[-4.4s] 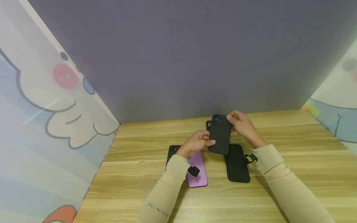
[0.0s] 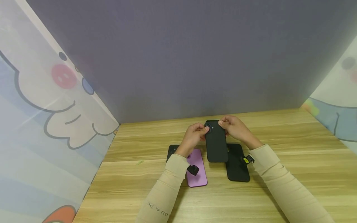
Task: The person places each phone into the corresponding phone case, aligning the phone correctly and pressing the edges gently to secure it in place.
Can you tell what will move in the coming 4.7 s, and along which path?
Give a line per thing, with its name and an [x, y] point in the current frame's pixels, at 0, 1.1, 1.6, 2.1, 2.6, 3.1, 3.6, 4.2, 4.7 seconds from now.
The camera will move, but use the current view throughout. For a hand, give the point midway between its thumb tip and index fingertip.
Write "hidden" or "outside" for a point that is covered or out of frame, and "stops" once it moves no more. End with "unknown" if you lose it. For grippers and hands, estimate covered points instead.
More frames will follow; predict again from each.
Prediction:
dark phone in black case: [216, 142] [216, 141] [212, 134] [210, 133] [212, 132] [213, 128] stops
left hand: [209, 131] [208, 129] [202, 125] [200, 124] [202, 123] [207, 126] [209, 128] stops
right hand: [221, 124] [220, 122] [217, 129] [217, 133] [218, 131] [219, 128] stops

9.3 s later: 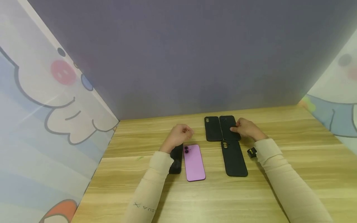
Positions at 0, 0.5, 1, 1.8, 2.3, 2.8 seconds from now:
purple phone: [194, 162] [194, 162] [195, 159] [196, 155] [196, 155] [193, 156]
left hand: [194, 134] [193, 159] [199, 155] [198, 153] [195, 157] [189, 156]
right hand: [236, 128] [221, 135] [212, 133] [212, 127] [216, 129] [222, 132]

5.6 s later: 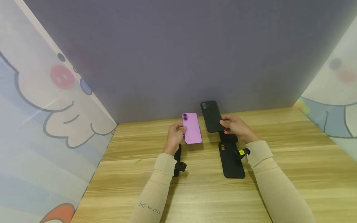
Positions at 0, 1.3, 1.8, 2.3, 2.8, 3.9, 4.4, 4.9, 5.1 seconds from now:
black phone case: [213, 116] [207, 121] [205, 123] [204, 124] [203, 125] stops
right hand: [222, 120] [216, 124] [214, 126] [213, 129] [212, 130] [210, 132] stops

